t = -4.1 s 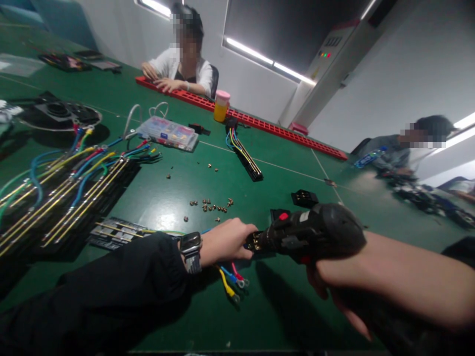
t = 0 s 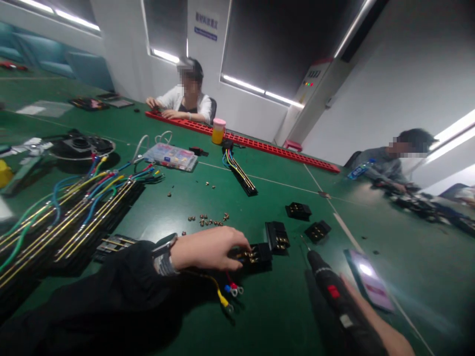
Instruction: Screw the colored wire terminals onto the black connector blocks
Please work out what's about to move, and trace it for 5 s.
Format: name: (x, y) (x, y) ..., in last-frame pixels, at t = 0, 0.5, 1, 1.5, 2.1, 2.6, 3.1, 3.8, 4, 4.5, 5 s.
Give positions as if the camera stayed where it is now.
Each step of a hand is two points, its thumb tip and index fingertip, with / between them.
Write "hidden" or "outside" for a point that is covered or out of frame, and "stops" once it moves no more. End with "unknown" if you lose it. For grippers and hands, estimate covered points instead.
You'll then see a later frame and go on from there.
black connector block: (257, 257) (256, 249) (256, 249) (256, 249) (256, 249) (256, 249) (256, 249) (256, 249) (256, 249) (257, 257) (256, 269)
black rail with brass rods and colored wires: (122, 247) (140, 255) (143, 258) (144, 258) (150, 258) stops
left hand: (239, 267)/(252, 254) (234, 283)/(237, 279) (236, 280)/(232, 269) (234, 269)/(232, 264) (236, 269)/(233, 264) (234, 269)/(232, 265) (233, 270)/(232, 266) (234, 269)/(233, 265) (234, 270)/(234, 265) (227, 265)/(240, 257) (225, 268)/(241, 259)

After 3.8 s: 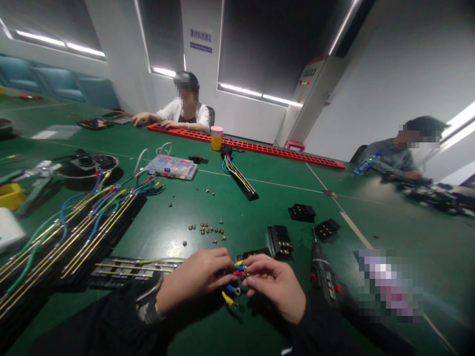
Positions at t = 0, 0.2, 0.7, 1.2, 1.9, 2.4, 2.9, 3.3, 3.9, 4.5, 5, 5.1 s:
black connector block: (256, 253) (256, 253) (258, 264) (258, 278) (254, 284) (253, 284) (253, 285) (252, 284) (252, 281) stops
black rail with brass rods and colored wires: (151, 272) (151, 272) (150, 272) (150, 272) (126, 285) (122, 284) stops
left hand: (235, 279)/(234, 274) (235, 280)/(236, 274) (228, 275)/(241, 265) (226, 277)/(242, 268) (232, 279)/(243, 273) (232, 279)/(243, 273) (232, 280)/(242, 276) (233, 278)/(236, 278) (233, 273)/(230, 277) (232, 274)/(232, 276) (232, 278)/(242, 272) (231, 277)/(241, 272)
right hand: (247, 283)/(247, 277) (245, 279)/(245, 276) (263, 270)/(260, 250) (263, 287)/(252, 261) (259, 289)/(247, 272) (258, 288)/(246, 271) (259, 289)/(246, 271) (261, 289)/(247, 272) (260, 288)/(246, 269) stops

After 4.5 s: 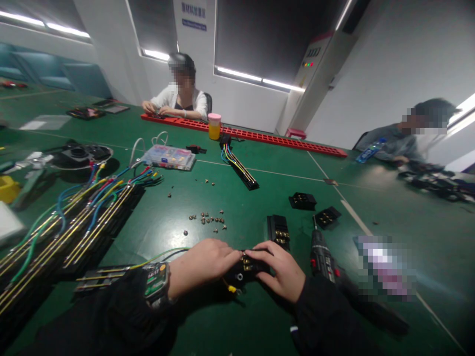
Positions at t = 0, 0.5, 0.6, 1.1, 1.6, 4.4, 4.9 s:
black and red cordless drill: (327, 267) (327, 267) (327, 267) (327, 267) (327, 267) (356, 313) (347, 298)
left hand: (234, 261)/(234, 263) (233, 264)/(243, 259) (233, 264)/(242, 259) (233, 262)/(233, 262) (233, 264)/(243, 258) stops
right hand: (259, 271)/(247, 253) (258, 272)/(246, 255) (258, 272)/(246, 254) (259, 273)/(246, 254) (258, 273)/(246, 254) outside/(307, 285) unknown

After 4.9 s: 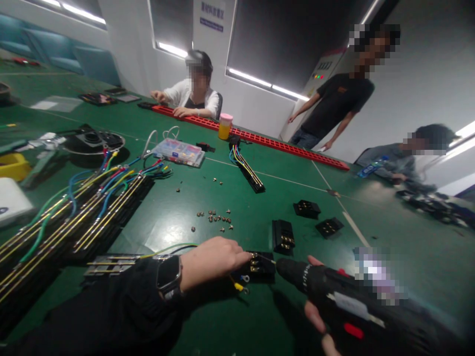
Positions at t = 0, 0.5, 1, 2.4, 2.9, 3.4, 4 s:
black and red cordless drill: (361, 308) (355, 290) (298, 214) (316, 229) (318, 229) (316, 234) (316, 240)

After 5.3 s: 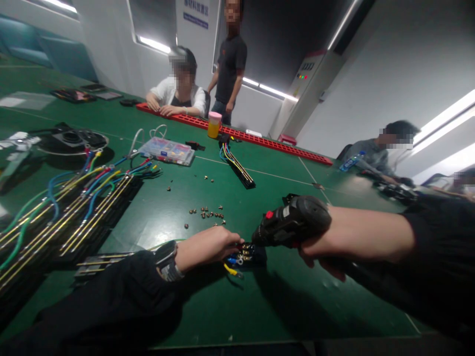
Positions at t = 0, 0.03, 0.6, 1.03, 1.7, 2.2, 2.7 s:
black and red cordless drill: (298, 222) (298, 222) (296, 224) (294, 228) (295, 229) (314, 249) (346, 270)
right hand: (305, 260)/(312, 264) (305, 260)/(311, 263) (303, 261)/(311, 269) (304, 265)/(272, 252) (310, 263)/(295, 261) (327, 274)/(303, 274) (337, 297)/(323, 298)

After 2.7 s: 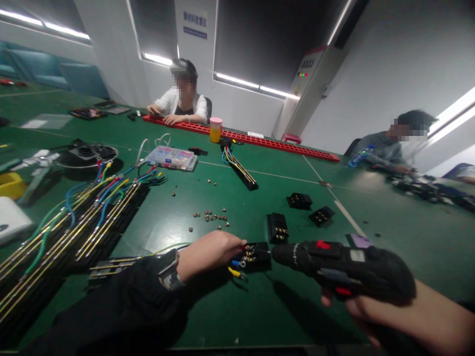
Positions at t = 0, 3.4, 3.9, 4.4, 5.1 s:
black and red cordless drill: (353, 271) hidden hidden hidden (318, 265)
black rail with brass rods and colored wires: (134, 265) (150, 264) stops
small metal screw: hidden (195, 226) (241, 247) (229, 223) (239, 231)
left hand: (245, 251)/(244, 253) (190, 231)/(194, 233) (237, 252)/(237, 247) (229, 225)/(228, 224) (239, 236)/(239, 232)

